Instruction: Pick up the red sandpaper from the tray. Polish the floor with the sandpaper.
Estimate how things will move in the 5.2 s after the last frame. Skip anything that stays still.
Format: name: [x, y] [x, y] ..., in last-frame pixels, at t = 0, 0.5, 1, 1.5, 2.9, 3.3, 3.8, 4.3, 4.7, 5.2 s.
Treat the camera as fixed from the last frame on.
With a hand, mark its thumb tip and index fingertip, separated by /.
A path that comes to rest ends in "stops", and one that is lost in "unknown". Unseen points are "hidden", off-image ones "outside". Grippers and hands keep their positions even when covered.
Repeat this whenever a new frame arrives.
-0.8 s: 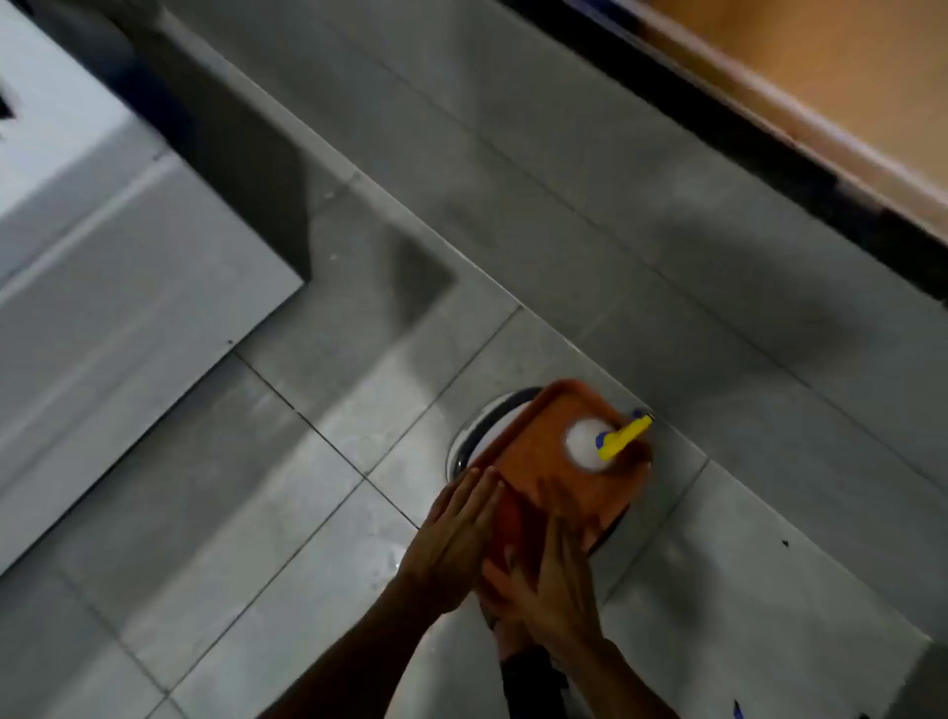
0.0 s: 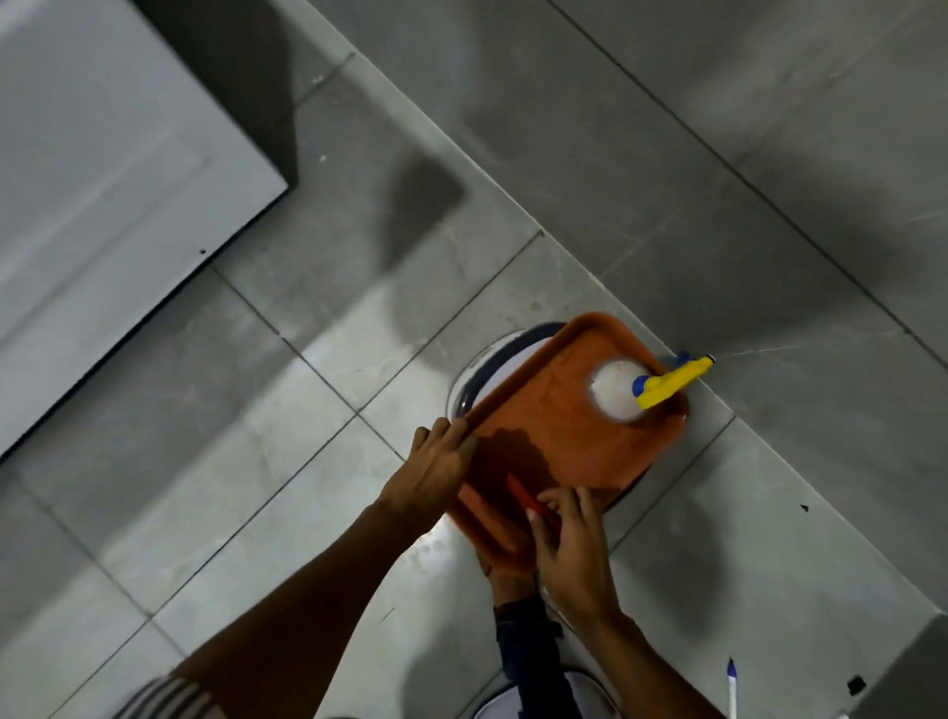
red sandpaper sheet: [507, 492] [330, 590] [355, 572] [374, 570] [379, 611] [382, 660] [417, 632] [409, 559] [365, 598] [405, 610]
left hand: [456, 467]/[473, 440] [248, 638]/[270, 602] [309, 626]/[306, 595] [301, 626]/[270, 616] [291, 637]/[270, 617] stops
right hand: [534, 512]/[537, 508] [360, 612]/[360, 600] [369, 631]/[365, 612] [351, 594]/[325, 573] [363, 631]/[347, 599] [368, 690]/[344, 663] [405, 653]/[382, 620] [393, 574]/[386, 539] [354, 621]/[326, 597] [390, 630]/[374, 596]

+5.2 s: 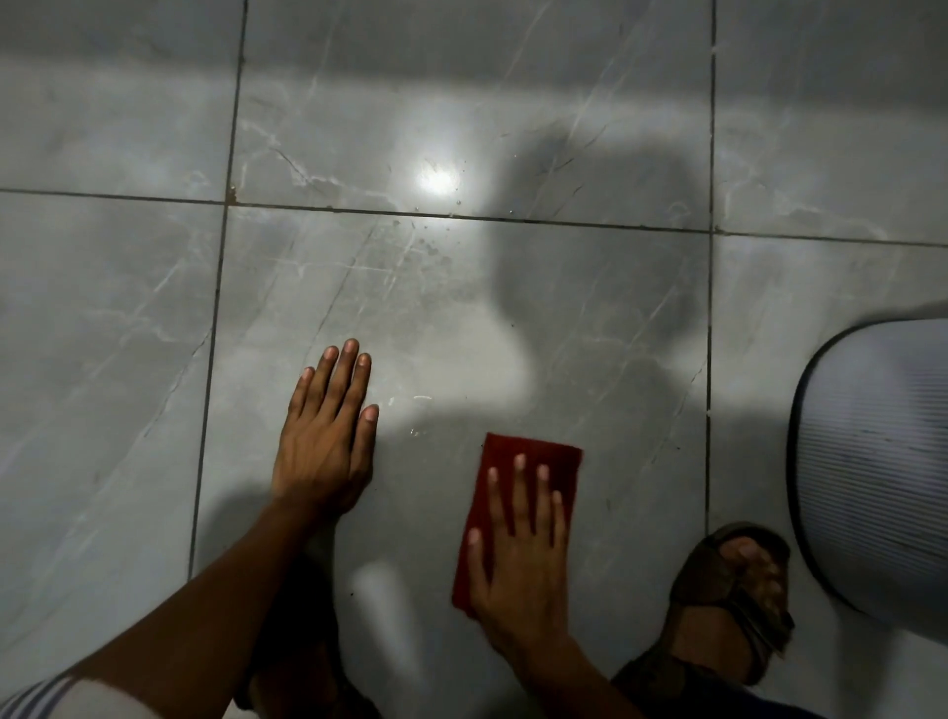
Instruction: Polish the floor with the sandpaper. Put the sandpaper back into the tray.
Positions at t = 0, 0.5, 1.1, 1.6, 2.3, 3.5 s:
red sandpaper sheet: [517, 528] [576, 413] [510, 387] [436, 452] [510, 379] outside
left hand: [367, 405]/[356, 351] [362, 405]/[356, 351] [361, 404]/[357, 350] [362, 404]/[358, 350] [425, 362]/[447, 315] unknown
right hand: [478, 531]/[504, 469] [538, 410]/[575, 354] [473, 391]/[493, 327] [396, 464]/[404, 396] [450, 463]/[503, 414] outside

